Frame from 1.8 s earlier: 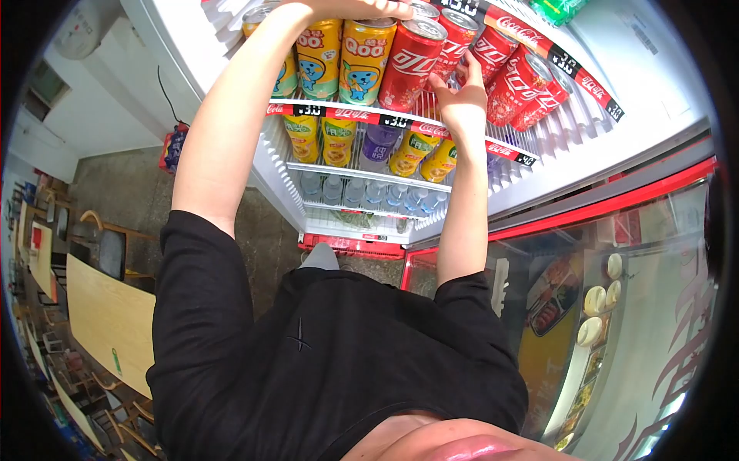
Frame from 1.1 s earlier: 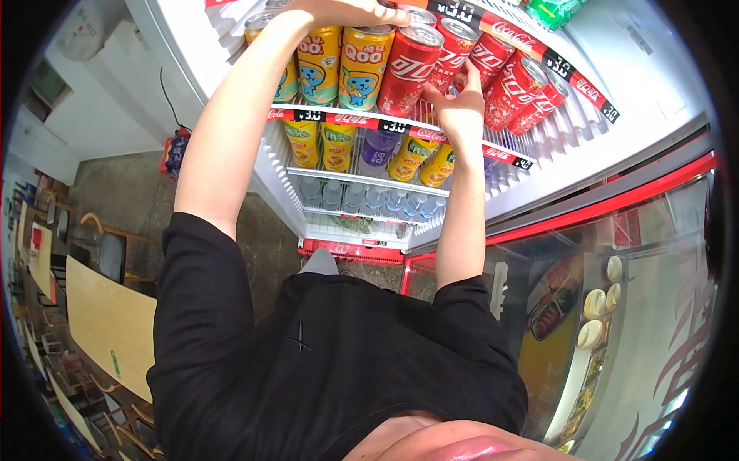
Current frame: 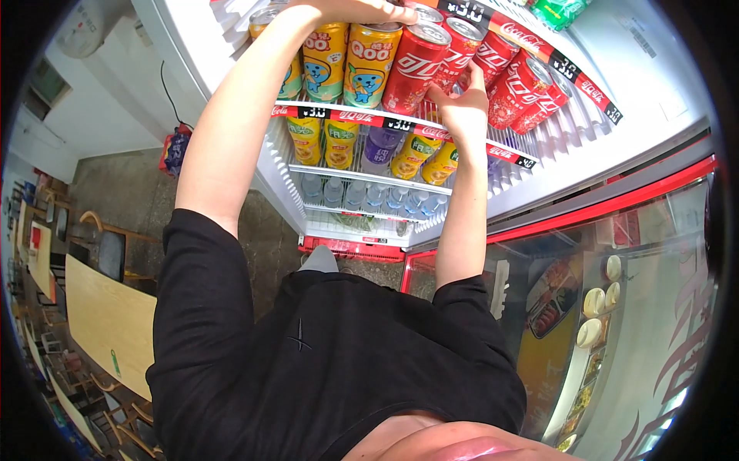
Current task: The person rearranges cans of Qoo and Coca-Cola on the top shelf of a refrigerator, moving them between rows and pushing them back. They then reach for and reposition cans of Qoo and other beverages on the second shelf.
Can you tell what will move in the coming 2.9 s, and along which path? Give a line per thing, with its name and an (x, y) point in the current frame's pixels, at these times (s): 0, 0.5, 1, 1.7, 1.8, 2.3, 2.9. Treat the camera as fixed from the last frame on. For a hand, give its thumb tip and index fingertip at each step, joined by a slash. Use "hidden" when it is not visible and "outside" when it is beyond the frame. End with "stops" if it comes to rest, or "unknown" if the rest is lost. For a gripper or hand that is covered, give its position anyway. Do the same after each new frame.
red Coca-Cola can: (518, 92) (518, 92) (518, 92) (518, 92) (522, 82) (493, 86) (450, 78)
left hand: (405, 19)/(387, 4) (384, 19)/(384, 8) (402, 2)/outside (411, 16)/outside (413, 14)/(410, 0) (404, 13)/outside (386, 6)/outside
right hand: (427, 85)/(466, 58) (427, 84)/(465, 61) (457, 74)/(478, 84) (517, 84)/(559, 80) (514, 84)/(554, 79) (494, 78)/(531, 67) (458, 78)/(493, 53)

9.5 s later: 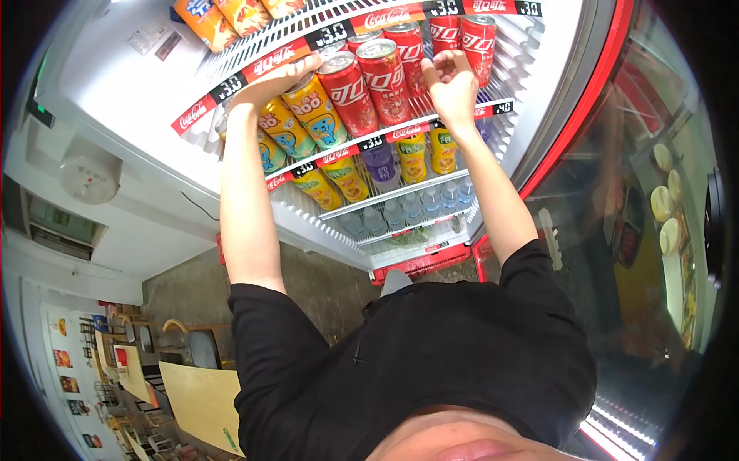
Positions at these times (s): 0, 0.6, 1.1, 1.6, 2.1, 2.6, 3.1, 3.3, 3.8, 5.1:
red Coca-Cola can: (478, 48) (477, 40) (471, 47) (462, 56) (445, 61) (437, 67) (435, 68) (427, 70) stops
right hand: (423, 62)/(435, 62) (459, 42)/(495, 19) (454, 53)/(494, 24) (458, 57)/(466, 38) (440, 89)/(443, 55) (442, 96)/(441, 54) (448, 95)/(443, 53) (445, 99)/(437, 66) (445, 90)/(443, 73) (448, 50)/(467, 30)

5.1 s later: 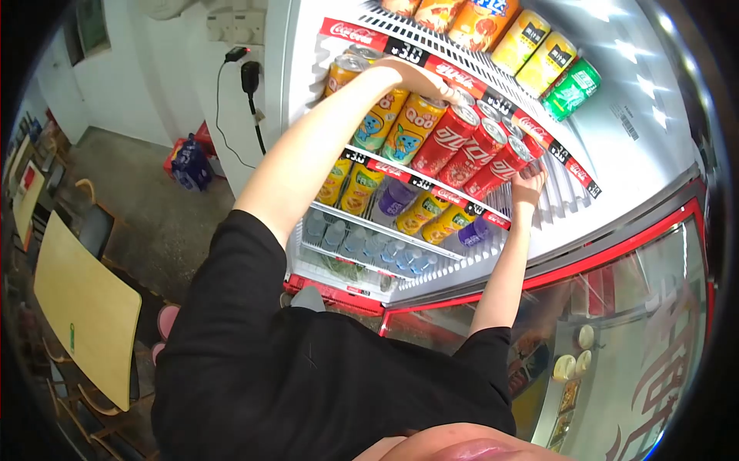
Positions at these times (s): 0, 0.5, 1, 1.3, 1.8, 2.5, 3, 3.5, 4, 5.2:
red Coca-Cola can: (531, 151) (528, 157) (532, 178) (530, 178) (529, 179) (527, 182) (525, 183) (524, 182) (524, 183) (513, 200)
left hand: (459, 103)/(441, 95) (462, 104)/(443, 95) (460, 98)/(443, 90) (462, 101)/(443, 85) (461, 102)/(441, 95) (457, 102)/(441, 86) (432, 85)/(434, 83) (453, 88)/(437, 83) (458, 82)/(441, 74) (447, 84)/(437, 68)
right hand: (509, 163)/(531, 161) (506, 161)/(530, 155) (507, 181)/(526, 167) (504, 185)/(520, 168) (503, 186)/(520, 169) (501, 193)/(516, 174) (500, 195)/(515, 175) (500, 194)/(514, 175) (501, 194)/(516, 174) (503, 199)/(525, 176)

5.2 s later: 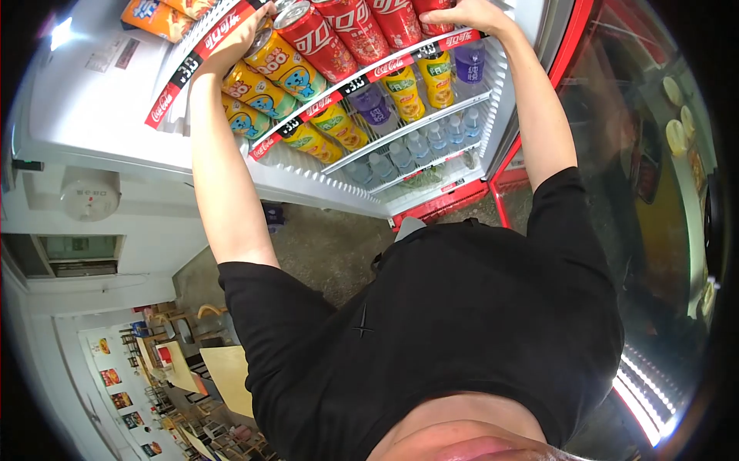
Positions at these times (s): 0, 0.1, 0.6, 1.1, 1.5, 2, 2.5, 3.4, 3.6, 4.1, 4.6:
left hand: (264, 14)/(258, 7) (263, 13)/(248, 9) (252, 66)/(236, 42) (351, 199)/(327, 176) (325, 168)/(284, 151) (313, 128)/(294, 127) (311, 127)/(299, 118) (312, 123)/(294, 112) stops
right hand: (424, 21)/outside (421, 19)/outside outside outside outside outside outside (336, 143)/(334, 121) (317, 135)/(325, 109) (323, 132)/(333, 124) (324, 121)/(323, 114)

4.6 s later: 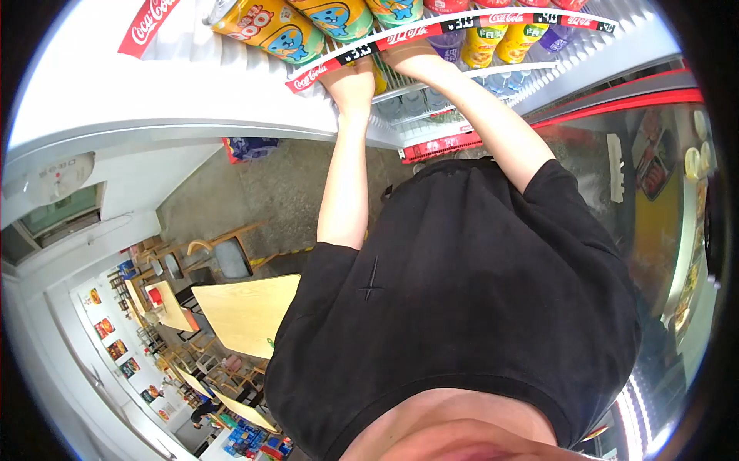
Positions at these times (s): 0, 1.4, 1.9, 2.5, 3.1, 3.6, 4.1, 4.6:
yellow Fresh drink bottle: (483, 45) (483, 45) (483, 45) (483, 45) (483, 45) (474, 41) (469, 35) (469, 35)
left hand: (366, 46)/(345, 30) (356, 51)/(338, 39) (354, 49)/(332, 35) (354, 49)/(332, 38) (351, 51)/(337, 40) (351, 51)/(338, 40) (353, 49)/(332, 39) (357, 47)/(335, 35)
right hand: (378, 48)/(375, 38) (449, 89)/(456, 75) (445, 81)/(463, 59) (442, 68)/(450, 47) (473, 69)/(496, 54) (469, 55)/(487, 32) (478, 62)/(477, 62) (508, 52)/(529, 49)

